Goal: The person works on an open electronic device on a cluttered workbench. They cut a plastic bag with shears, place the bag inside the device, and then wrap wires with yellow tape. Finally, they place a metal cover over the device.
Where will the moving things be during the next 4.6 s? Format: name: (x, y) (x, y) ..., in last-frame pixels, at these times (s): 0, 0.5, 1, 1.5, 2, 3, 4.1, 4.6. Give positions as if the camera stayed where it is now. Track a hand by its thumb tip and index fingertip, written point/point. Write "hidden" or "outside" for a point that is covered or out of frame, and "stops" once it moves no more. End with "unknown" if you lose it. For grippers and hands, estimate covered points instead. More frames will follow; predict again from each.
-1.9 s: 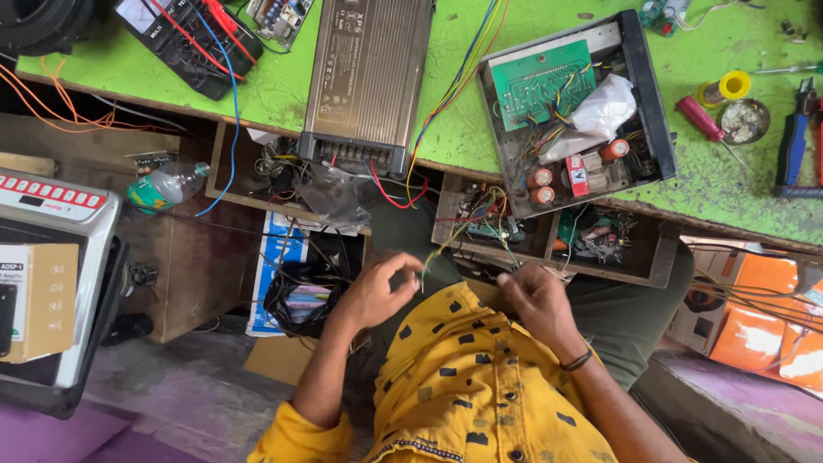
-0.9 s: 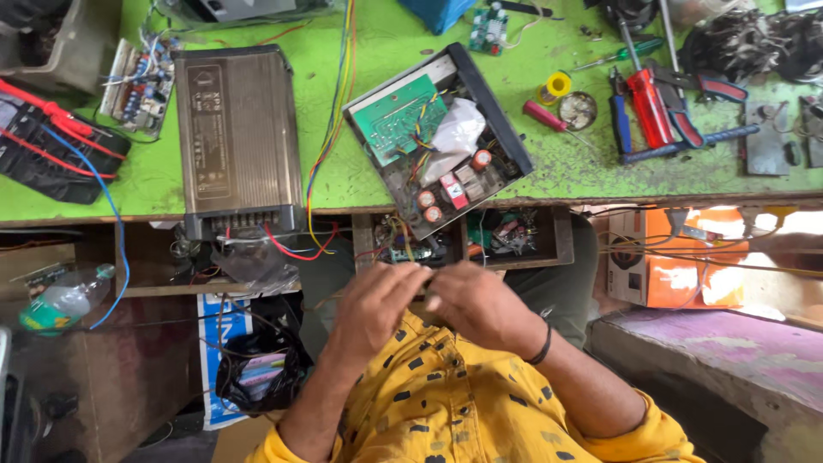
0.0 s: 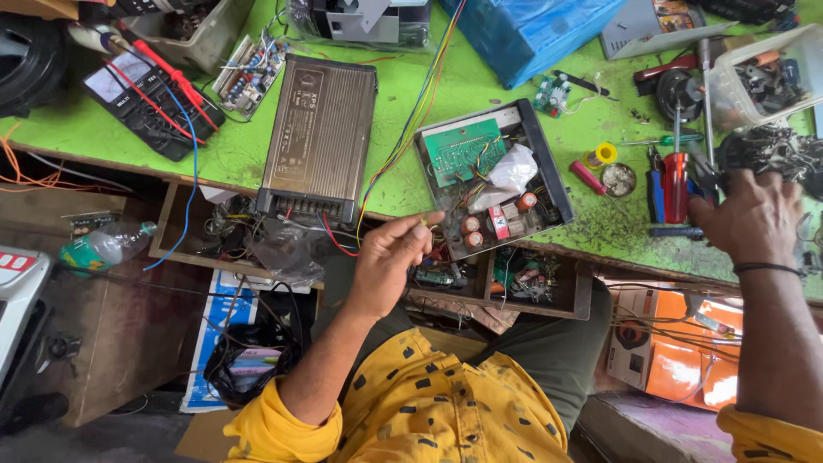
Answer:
red and blue handled wire cutter: (707, 177) (547, 332) (499, 330) (490, 335) (487, 339) (471, 343) (479, 303) (480, 316)
bunch of thin coloured device wires: (435, 237) (436, 254) (436, 256) (436, 255) (436, 254) (439, 252) (435, 261) (433, 262)
left hand: (426, 231)/(440, 214) (491, 295)/(491, 285) (486, 301)/(486, 292) (472, 305)/(477, 303) (463, 306)/(467, 307) (452, 315)/(450, 314) (437, 302)/(443, 297) (447, 313)/(454, 301)
right hand: (696, 201)/(737, 180) (555, 370)/(527, 343) (484, 367)/(481, 329) (476, 362)/(470, 331) (470, 356)/(473, 350) (457, 357)/(465, 362) (462, 315)/(464, 316) (460, 323)/(468, 311)

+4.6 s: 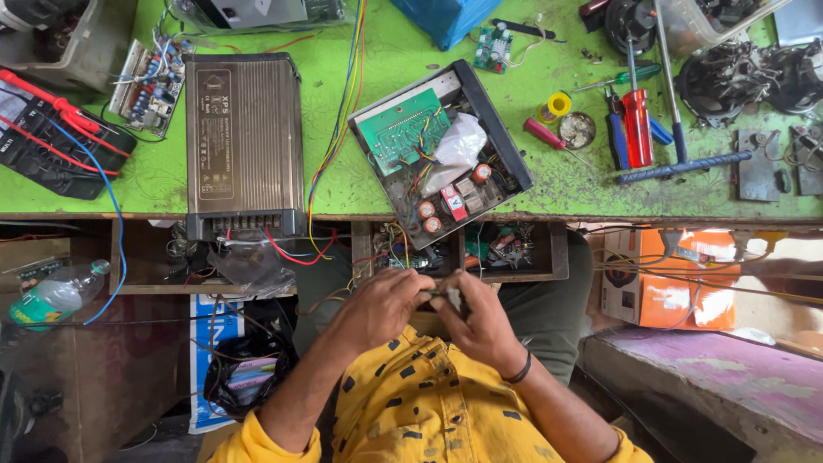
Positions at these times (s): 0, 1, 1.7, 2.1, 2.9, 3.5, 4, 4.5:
red and blue handled wire cutter: (455, 298) (468, 280) (574, 177) stops
yellow tape roll: hidden hidden hidden hidden (514, 266) (471, 243) (482, 310) (479, 316)
wooden compartment drawer: (460, 253) (460, 253) (460, 253) (464, 264) (459, 303) (459, 282) stops
left hand: (422, 301)/(426, 288) (417, 279)/(422, 262) (415, 330)/(400, 303) (385, 310)/(350, 294) (373, 323)/(323, 297) (367, 378)/(353, 356) (476, 317)/(478, 292) (473, 340)/(468, 299)
right hand: (438, 307)/(443, 294) (457, 279)/(468, 276) (517, 255)/(536, 259) (511, 301)/(508, 293) (504, 382)/(511, 360) (462, 250)/(471, 241) (481, 336)/(488, 292) (494, 326)/(483, 297)

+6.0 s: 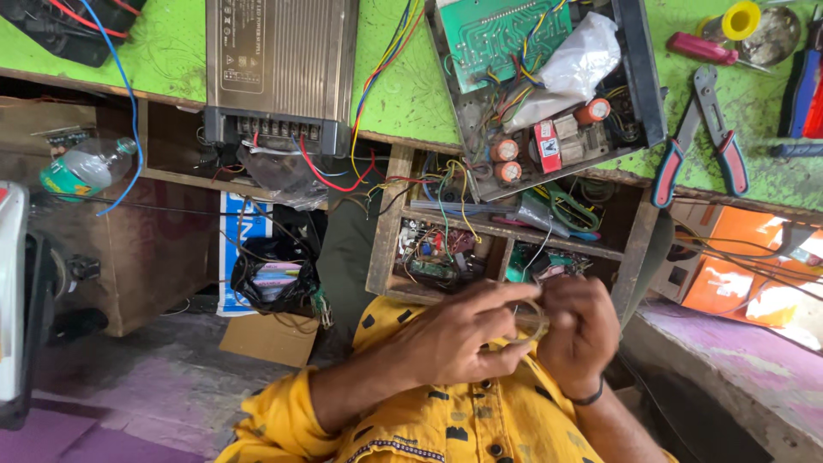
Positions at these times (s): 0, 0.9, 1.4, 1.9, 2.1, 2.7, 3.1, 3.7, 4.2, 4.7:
yellow tape roll: (527, 320) (529, 308) (544, 290) hidden hidden hidden hidden hidden hidden hidden
strip of yellow tape: hidden hidden hidden (634, 258) (552, 268) (506, 269) (503, 248) (493, 235) (483, 257) (498, 238)
bunch of thin coloured device wires: (445, 193) (445, 193) (445, 193) (445, 193) (445, 193) (466, 195) stops
left hand: (528, 353)/(503, 330) (545, 349)/(508, 324) (554, 332)/(539, 305) (561, 292)/(545, 274) (427, 236)/(436, 239) (476, 253)/(482, 256) (479, 255)/(486, 259) (483, 249)/(483, 255) (483, 246)/(479, 255) (480, 248)/(472, 253)
right hand: (560, 300)/(555, 304) (555, 320)/(563, 310) (566, 313)/(567, 311) (639, 263)/(639, 259) (556, 270)/(565, 251) (507, 275)/(507, 240) (490, 257)/(505, 218) (490, 261)/(492, 254) (501, 259)/(501, 245) (497, 252)/(505, 244)

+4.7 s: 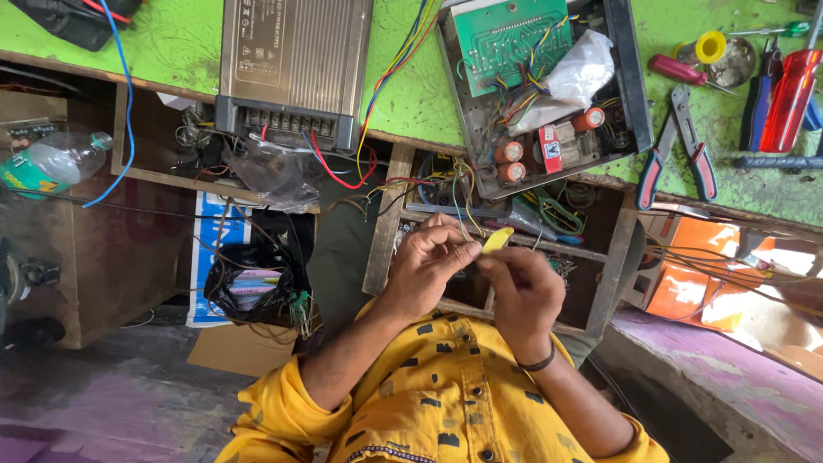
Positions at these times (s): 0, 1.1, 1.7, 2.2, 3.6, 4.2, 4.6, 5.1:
strip of yellow tape: (496, 239) (493, 237) (496, 241) (489, 245) (481, 246) stops
thin blue power supply wire: hidden hidden (327, 164) (327, 164) (327, 164) (327, 164) (327, 164) (335, 187)
left hand: (476, 251)/(468, 256) (475, 228)/(480, 226) (474, 243)/(476, 241) (472, 242)/(471, 238) (358, 199)/(343, 186) (316, 233)/(319, 241) (351, 227)/(351, 201) (357, 218)/(350, 210)
right hand: (493, 254)/(501, 247) (494, 243)/(493, 233) (496, 242)/(494, 233) (480, 251)/(483, 253) (492, 243)/(503, 213) (415, 265)/(402, 255) (399, 250)/(381, 227) (510, 228)/(497, 221)

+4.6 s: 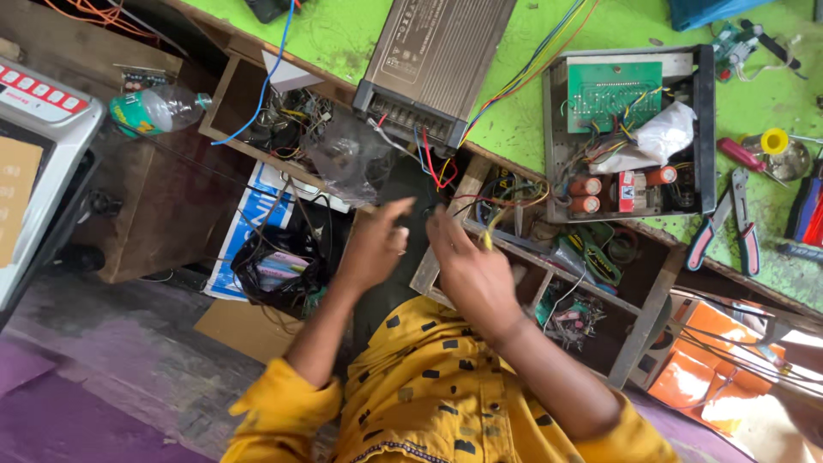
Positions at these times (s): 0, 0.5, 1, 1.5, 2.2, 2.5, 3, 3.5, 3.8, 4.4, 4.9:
bunch of thin coloured device wires: (504, 208) (504, 208) (504, 208) (504, 208) (504, 208) (504, 208) (504, 208) (504, 208) (536, 219) (532, 228) (524, 223)
red power supply wire: (435, 176) (435, 176) (435, 176) (435, 176) (435, 176) (435, 176) (435, 176) (435, 176) (409, 177) (437, 192) (473, 199)
thin blue power supply wire: (419, 152) (420, 185) (402, 201) (356, 241) (401, 193) (400, 172) (400, 172) (400, 172) (400, 172) hidden hidden
left hand: (406, 231)/(412, 207) (415, 223)/(411, 215) (393, 259)/(394, 254) (361, 203)/(360, 198) (414, 260)/(412, 250) (405, 252)/(405, 244) (478, 327)/(471, 322) (331, 205)/(332, 193) (424, 241)/(421, 213) (433, 304)/(442, 252) (436, 330)/(419, 328)
right hand: (451, 260)/(440, 234) (568, 259)/(556, 250) (550, 283)/(549, 268) (583, 311)/(581, 308) (463, 320)/(450, 275) (432, 317)/(434, 294) (552, 302)/(549, 296) (510, 304)/(494, 258) (491, 259)/(478, 247) (579, 275)/(564, 271) (460, 343)/(455, 313)

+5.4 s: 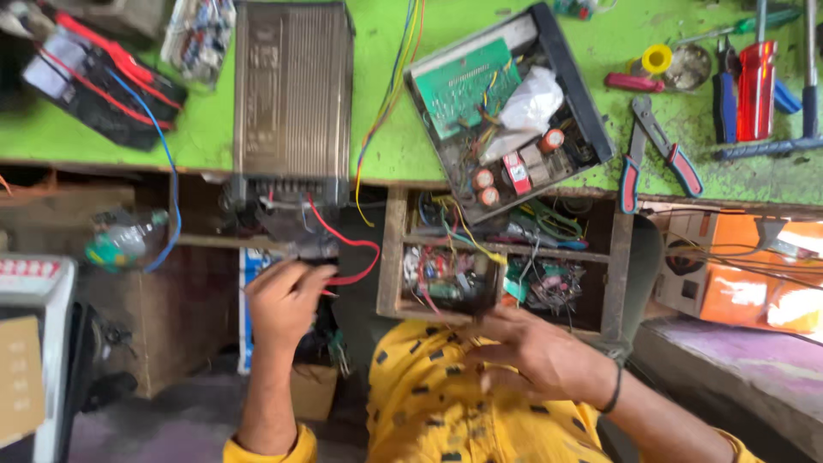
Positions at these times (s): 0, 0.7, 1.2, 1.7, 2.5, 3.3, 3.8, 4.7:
white plastic bag: (531, 103) (531, 103) (531, 103) (519, 95) (596, 72) (547, 104) (544, 122) (536, 133)
green circuit board: (468, 86) (468, 86) (468, 86) (488, 151) (492, 164) (486, 166) stops
bunch of thin coloured device wires: (450, 229) (478, 225) (531, 239) (557, 237) stops
red power supply wire: (366, 247) (309, 263) stops
left hand: (312, 259)/(298, 263) (493, 225)/(482, 206) (474, 279)/(467, 231) (494, 114)/(492, 70) (539, 126)/(550, 92) (530, 154)/(520, 117) (514, 123)/(522, 95) (524, 122)/(527, 106)
right hand: (484, 383)/(466, 353) (551, 186)/(587, 132) (589, 126)/(595, 86) (520, 131)/(545, 86) (574, 83)/(613, 35) (544, 119)/(567, 62) (539, 151)/(547, 84) (547, 149)/(544, 118)

